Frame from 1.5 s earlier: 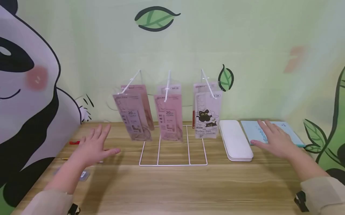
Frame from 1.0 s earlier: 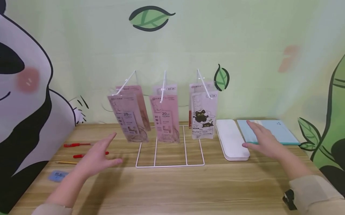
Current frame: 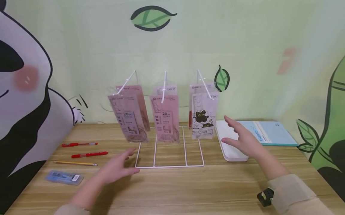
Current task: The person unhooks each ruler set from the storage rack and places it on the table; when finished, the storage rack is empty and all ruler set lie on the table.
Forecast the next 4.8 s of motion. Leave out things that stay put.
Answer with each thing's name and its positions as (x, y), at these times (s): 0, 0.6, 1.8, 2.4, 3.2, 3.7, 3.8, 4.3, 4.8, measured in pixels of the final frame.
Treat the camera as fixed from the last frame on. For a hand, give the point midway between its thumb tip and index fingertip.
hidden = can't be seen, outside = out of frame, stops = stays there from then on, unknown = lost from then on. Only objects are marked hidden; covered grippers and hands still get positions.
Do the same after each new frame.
white cat-print ruler set: (204, 116) (204, 116) (219, 118) (223, 121) (227, 126) (226, 126) (226, 126) (248, 127) (266, 142)
right hand: (217, 126) (206, 124) (219, 118) (225, 121) (229, 124) (229, 126) (229, 125) (246, 123) (261, 132)

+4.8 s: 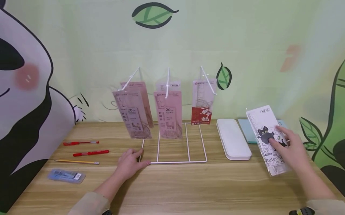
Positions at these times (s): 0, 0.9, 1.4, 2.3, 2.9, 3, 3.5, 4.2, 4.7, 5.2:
white cat-print ruler set: (268, 139) (292, 162) (296, 169) (298, 171) (301, 173) stops
red and white ruler set: (203, 103) (203, 103) (203, 103) (203, 103) (203, 103) (203, 103) (203, 103) (201, 104) (210, 106) (217, 107)
right hand: (263, 130) (283, 148) (286, 153) unknown

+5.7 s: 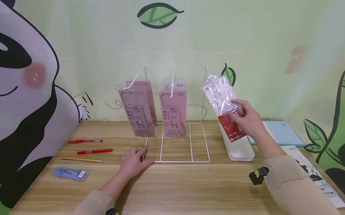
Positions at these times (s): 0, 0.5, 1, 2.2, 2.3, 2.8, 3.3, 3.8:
red and white ruler set: (225, 109) (227, 110) (230, 115) (239, 122) (239, 122) (245, 124) (261, 133) (276, 151)
right hand: (224, 106) (226, 106) (229, 110) (238, 117) (238, 117) (243, 119) (257, 124) (267, 137)

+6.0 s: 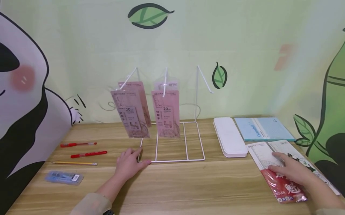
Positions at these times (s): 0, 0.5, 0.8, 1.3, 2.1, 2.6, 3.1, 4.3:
pink ruler set: (166, 114) (166, 114) (166, 114) (166, 114) (166, 114) (166, 114) (166, 114) (179, 116)
right hand: (261, 155) (261, 158) (263, 158) (265, 156) (222, 132) (193, 128) (177, 127) (183, 119)

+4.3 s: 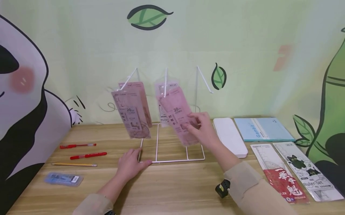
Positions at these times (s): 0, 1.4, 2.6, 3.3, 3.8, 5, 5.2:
pink ruler set: (179, 116) (186, 122) (204, 137) (222, 157) (227, 174) (230, 175) (231, 175)
right hand: (183, 119) (192, 117) (204, 128) (213, 146) (214, 160) (217, 164) (217, 165)

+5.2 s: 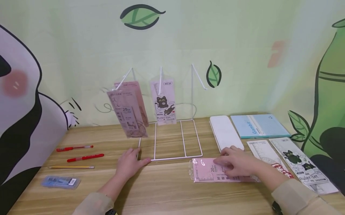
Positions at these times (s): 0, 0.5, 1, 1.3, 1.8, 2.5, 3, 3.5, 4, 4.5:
white cat-print ruler set: (164, 103) (164, 103) (164, 103) (164, 103) (164, 103) (164, 103) (164, 103) (165, 103) (177, 104) (177, 107)
right hand: (214, 162) (214, 161) (212, 156) (202, 148) (187, 137) (172, 115) (167, 111) (171, 110) (178, 104) (180, 103)

